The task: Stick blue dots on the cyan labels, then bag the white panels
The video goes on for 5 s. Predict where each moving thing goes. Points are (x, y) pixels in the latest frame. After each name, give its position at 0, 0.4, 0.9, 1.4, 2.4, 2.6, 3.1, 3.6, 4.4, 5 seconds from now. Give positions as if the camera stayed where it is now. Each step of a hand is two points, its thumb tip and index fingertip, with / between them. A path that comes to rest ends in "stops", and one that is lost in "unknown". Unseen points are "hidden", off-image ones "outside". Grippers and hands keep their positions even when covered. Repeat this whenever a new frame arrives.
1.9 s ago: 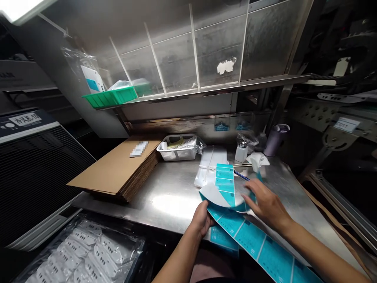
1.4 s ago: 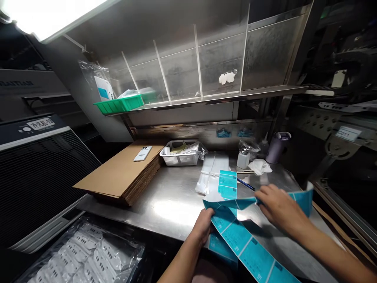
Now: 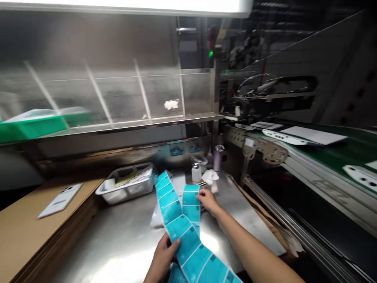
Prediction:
long strip of cyan labels: (186, 240) (196, 235) (190, 238) (192, 227) (156, 248) (155, 256) (153, 264) (135, 252) (143, 262) (146, 201)
left hand: (183, 237)/(183, 229) (189, 237)/(190, 231) (180, 227)/(180, 216) (190, 230)/(187, 214) (120, 201)/(128, 187) (121, 208)/(130, 197) (118, 228)/(124, 220) (79, 196)/(86, 190) (89, 194)/(68, 154) (98, 162)/(112, 137)
right hand: (196, 194)/(197, 194) (184, 192)/(184, 192) (191, 201)/(191, 202) (179, 177)/(178, 181) (161, 231)/(148, 216) (156, 234)/(139, 223) (165, 242)/(141, 234) (176, 258)/(150, 247) (132, 209)/(125, 196) (75, 70)/(88, 82)

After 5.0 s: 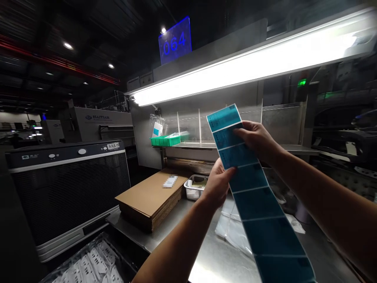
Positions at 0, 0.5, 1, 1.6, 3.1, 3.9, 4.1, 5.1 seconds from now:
long strip of cyan labels: (250, 189) (239, 169) (229, 205) (246, 198) (250, 210) (250, 200) (253, 197) (210, 214)
left hand: (239, 164)/(236, 155) (225, 147)/(229, 147) unknown
right hand: (233, 130)/(230, 131) (228, 101)/(225, 99) (232, 140)/(222, 144) (231, 131)/(236, 131) (235, 149)/(234, 147) (242, 135)/(244, 135) (242, 131)/(243, 131) unknown

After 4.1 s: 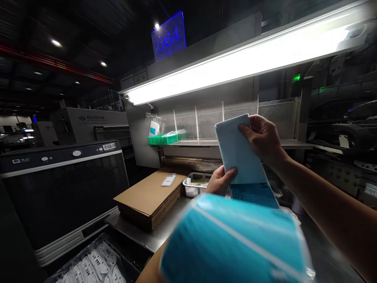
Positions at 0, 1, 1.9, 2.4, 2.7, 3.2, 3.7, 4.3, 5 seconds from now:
long strip of cyan labels: (250, 193) (210, 210) (176, 230) (185, 207) (188, 198) (186, 193) (185, 191) stops
left hand: (235, 168)/(239, 164) (199, 255)/(207, 240) (157, 263)/(161, 257) (168, 226)/(169, 224) (177, 203)/(177, 203) (176, 200)/(179, 199) (175, 196)/(175, 197) (175, 193)/(175, 194) (180, 186)/(180, 186)

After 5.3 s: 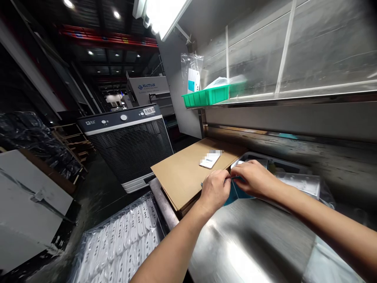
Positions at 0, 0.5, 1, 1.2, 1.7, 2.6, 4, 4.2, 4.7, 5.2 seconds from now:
long strip of cyan labels: (242, 189) (241, 187) (245, 190) (247, 189) (246, 187) (261, 200) stops
torn-off cyan label: hidden hidden hidden (224, 202) (216, 218) outside hidden hidden hidden hidden
left hand: (228, 179)/(230, 182) (231, 180)/(233, 184) (233, 179)/(234, 183) (227, 180)/(229, 183) (215, 196)/(216, 200) outside unknown
right hand: (237, 178)/(235, 180) (239, 179)/(237, 183) (241, 182)/(242, 183) (246, 184)/(249, 188) (236, 185)/(232, 176) outside unknown

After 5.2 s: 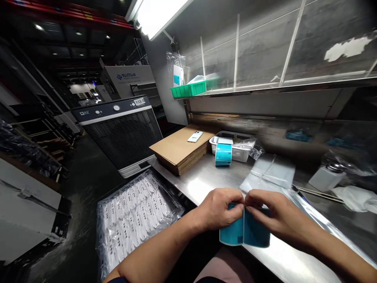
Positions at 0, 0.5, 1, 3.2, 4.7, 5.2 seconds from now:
torn-off cyan label: (232, 228) (229, 227) (223, 218) (158, 282) (167, 277) (170, 270)
torn-off cyan label: (256, 229) (252, 230) (249, 220) (192, 257) hidden hidden
left hand: (240, 207)/(243, 212) (242, 209)/(239, 211) (228, 200)/(226, 203) (161, 271)/(161, 267) (167, 277)/(171, 278) (171, 271)/(174, 267)
right hand: (250, 208)/(253, 214) (246, 210)/(252, 217) (259, 220)/(263, 227) (197, 251)/(195, 254) unknown

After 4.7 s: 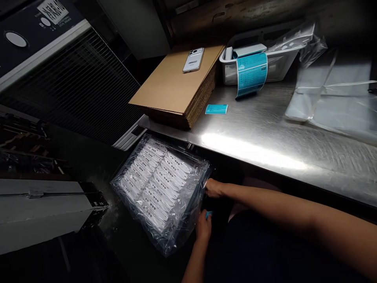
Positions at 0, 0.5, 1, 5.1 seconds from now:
left hand: (209, 215)/(211, 214) (210, 210)/(210, 206) (211, 208)/(212, 204) unknown

